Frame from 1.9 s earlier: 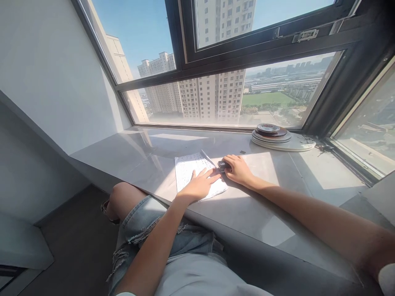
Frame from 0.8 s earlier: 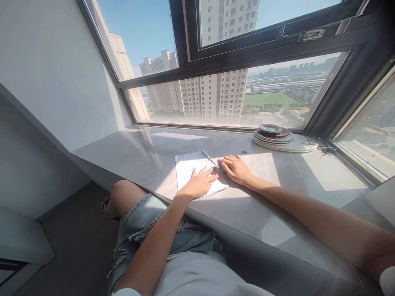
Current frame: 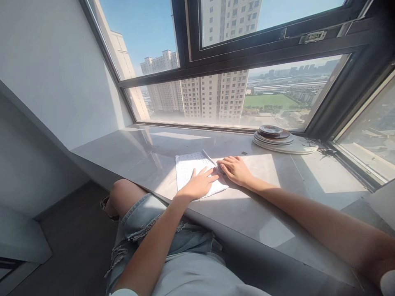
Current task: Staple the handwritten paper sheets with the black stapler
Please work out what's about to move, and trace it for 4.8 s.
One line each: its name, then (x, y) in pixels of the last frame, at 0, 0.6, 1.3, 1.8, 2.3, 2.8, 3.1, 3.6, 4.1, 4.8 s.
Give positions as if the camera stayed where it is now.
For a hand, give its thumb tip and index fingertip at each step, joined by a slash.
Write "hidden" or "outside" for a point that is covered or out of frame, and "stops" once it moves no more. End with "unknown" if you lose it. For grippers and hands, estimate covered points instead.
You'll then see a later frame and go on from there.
black stapler: (222, 169) (221, 168) (227, 167) (226, 167) (225, 166) (225, 167) (225, 166) (230, 163) (195, 163) (251, 171)
handwritten paper sheets: (198, 172) (198, 172) (198, 172) (198, 172) (198, 172) (198, 172) (200, 175) (200, 176) (198, 181) (256, 190)
left hand: (211, 182)/(221, 177) (211, 182)/(222, 178) (211, 180)/(218, 174) (210, 182)/(223, 177) (210, 182)/(221, 178) (213, 181)/(220, 177) (188, 167)/(191, 162) (186, 171)/(187, 165) (183, 171)/(183, 164) (181, 171)/(183, 168)
right hand: (221, 165)/(218, 166) (221, 167)/(219, 169) (228, 159)/(226, 161) (228, 160)/(226, 162) (228, 160)/(226, 162) (228, 160)/(226, 161) (227, 160)/(225, 160) (227, 164)/(228, 161) (191, 157)/(194, 155) (245, 164)/(248, 163)

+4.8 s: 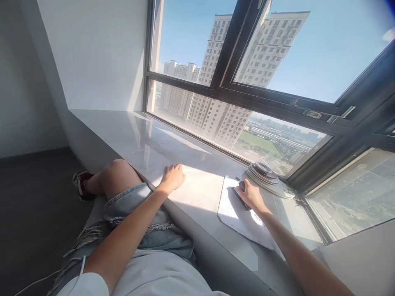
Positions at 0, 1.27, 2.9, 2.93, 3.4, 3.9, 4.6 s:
black stapler: (242, 195) hidden (199, 181) stops
handwritten paper sheets: (242, 213) hidden (198, 198) (198, 198) (198, 199) (203, 199) (203, 199)
left hand: (182, 173)/(183, 170) (178, 165)/(179, 164) (191, 183)/(194, 175) (191, 182)/(194, 176) (190, 181)/(193, 174) (194, 183)/(197, 173) (192, 184)/(192, 167)

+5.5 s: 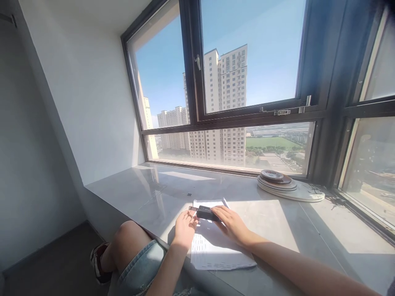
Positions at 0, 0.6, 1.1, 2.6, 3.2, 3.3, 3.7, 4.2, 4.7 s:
black stapler: (206, 214) (204, 218) (205, 218) (212, 212) (216, 212) stops
left hand: (190, 211)/(191, 209) (188, 212)/(193, 208) (190, 213)/(192, 207) (210, 221)/(207, 218) (209, 222)/(207, 223) (209, 223)/(208, 223) (199, 207)/(199, 212) (189, 201)/(192, 195) (186, 203)/(191, 198)
right hand: (216, 219)/(209, 213) (217, 223)/(205, 221) (217, 225)/(205, 225) (215, 228)/(210, 230) (235, 200)/(234, 201) (236, 201)/(235, 201) (236, 203)/(235, 199) (232, 203)/(232, 209) (233, 205)/(232, 209)

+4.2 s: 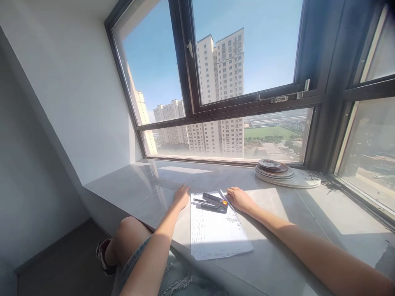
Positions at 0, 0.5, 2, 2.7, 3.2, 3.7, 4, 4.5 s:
small strip of staples: (188, 193) (189, 195) (188, 194) (200, 194) (200, 195) (198, 200) stops
left hand: (187, 195)/(191, 190) (185, 197)/(190, 193) (187, 191)/(190, 194) (198, 196)/(202, 192) (197, 198)/(203, 195) (197, 202)/(202, 201) stops

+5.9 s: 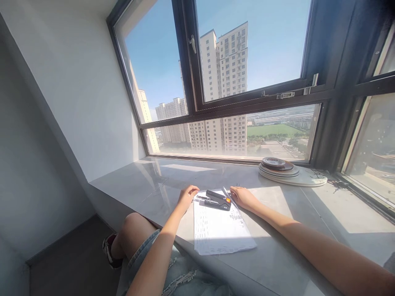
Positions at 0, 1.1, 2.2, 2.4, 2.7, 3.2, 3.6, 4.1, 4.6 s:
black stapler: (217, 201) (217, 201) (214, 198) (213, 198) (213, 198) (215, 197) (229, 189) (229, 197) (228, 202)
handwritten paper sheets: (221, 224) (221, 224) (221, 224) (221, 224) (221, 224) (221, 224) (211, 218) (206, 217) (204, 214)
left hand: (197, 191)/(199, 191) (201, 197)/(203, 197) (204, 203)/(201, 195) (206, 206)/(206, 194) (210, 207)/(208, 194) (211, 207)/(210, 195) (202, 205)/(204, 202) (214, 220)/(216, 210) (215, 220)/(224, 215)
right hand: (234, 193)/(233, 197) (234, 193)/(233, 196) (220, 200)/(218, 196) (219, 204)/(214, 196) (219, 203)/(215, 197) (220, 202)/(216, 197) (233, 192)/(229, 187) (233, 201)/(230, 199) (222, 196)/(231, 202)

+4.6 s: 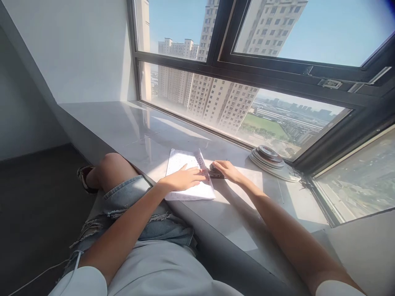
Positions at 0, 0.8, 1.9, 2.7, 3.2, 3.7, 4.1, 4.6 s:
left hand: (199, 182)/(208, 181) (206, 184)/(212, 184) (211, 191)/(214, 184) stops

